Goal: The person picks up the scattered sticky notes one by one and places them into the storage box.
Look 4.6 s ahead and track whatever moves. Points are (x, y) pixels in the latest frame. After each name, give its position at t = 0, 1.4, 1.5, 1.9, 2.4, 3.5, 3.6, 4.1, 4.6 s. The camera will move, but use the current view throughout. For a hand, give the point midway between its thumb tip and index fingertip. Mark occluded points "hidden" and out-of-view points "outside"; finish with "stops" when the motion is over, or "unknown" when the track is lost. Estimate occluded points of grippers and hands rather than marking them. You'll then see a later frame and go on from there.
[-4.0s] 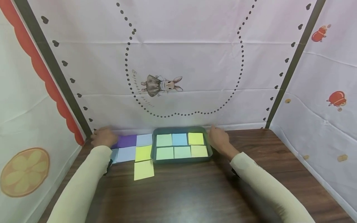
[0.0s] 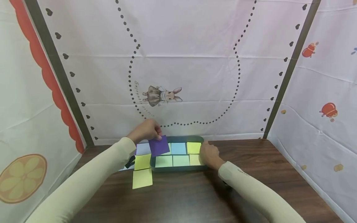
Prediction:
purple sticky note: (159, 146) (163, 159) stops
left hand: (154, 137) (160, 152) (160, 153) (160, 157) (161, 155) (126, 146) (126, 146) (125, 147) (124, 143)

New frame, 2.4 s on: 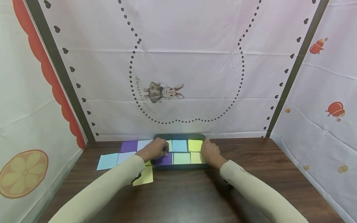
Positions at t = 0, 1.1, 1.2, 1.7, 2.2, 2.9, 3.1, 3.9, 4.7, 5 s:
purple sticky note: (129, 146) (131, 146) (131, 146) (131, 147) (130, 146) (129, 141) (129, 140) (147, 131) (166, 140) (170, 143)
left hand: (161, 152) (126, 142) (126, 142) (126, 144) (125, 140) (124, 135) (125, 134) (142, 125) (161, 133) (166, 137)

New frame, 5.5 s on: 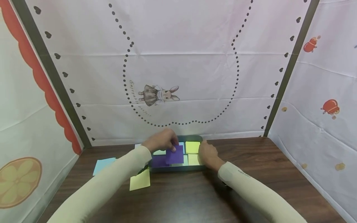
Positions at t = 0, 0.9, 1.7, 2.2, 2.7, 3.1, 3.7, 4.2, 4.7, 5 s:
left hand: (170, 148) (173, 154) (173, 154) (172, 153) (164, 143) (153, 138) (142, 139) (142, 144) (139, 145) (139, 145)

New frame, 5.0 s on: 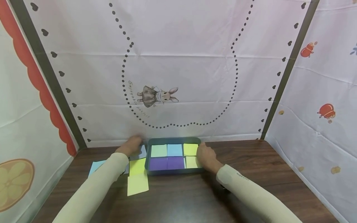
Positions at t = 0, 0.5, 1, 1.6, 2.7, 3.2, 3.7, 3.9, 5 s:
pale lavender-blue sticky note: (140, 152) (140, 153) (140, 152) (138, 150) (141, 138) (156, 139) (156, 145) (159, 148) (160, 151)
left hand: (136, 147) (135, 147) (135, 146) (133, 141) (138, 129) (153, 131) (154, 137) (155, 140) (156, 141)

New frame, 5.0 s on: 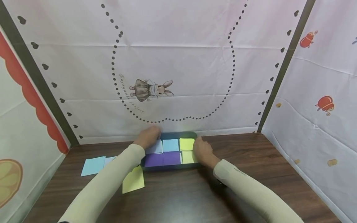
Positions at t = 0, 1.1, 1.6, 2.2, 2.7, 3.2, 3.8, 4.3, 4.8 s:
bright yellow sticky note: (133, 164) (133, 164) (133, 164) (133, 163) (132, 163) (132, 162) (130, 158) (128, 149) (138, 139)
left hand: (151, 137) (146, 137) (132, 142) (131, 159) (130, 158) (128, 154) (126, 149) (124, 140) (135, 130)

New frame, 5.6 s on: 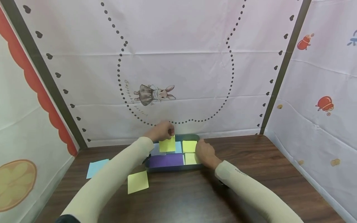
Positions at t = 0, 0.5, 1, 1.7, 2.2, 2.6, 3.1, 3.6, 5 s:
bright yellow sticky note: (167, 144) (170, 146) (174, 147) stops
left hand: (164, 136) (168, 139) (170, 141) (170, 139) (165, 143) (158, 142) (145, 139) (126, 146) (117, 162)

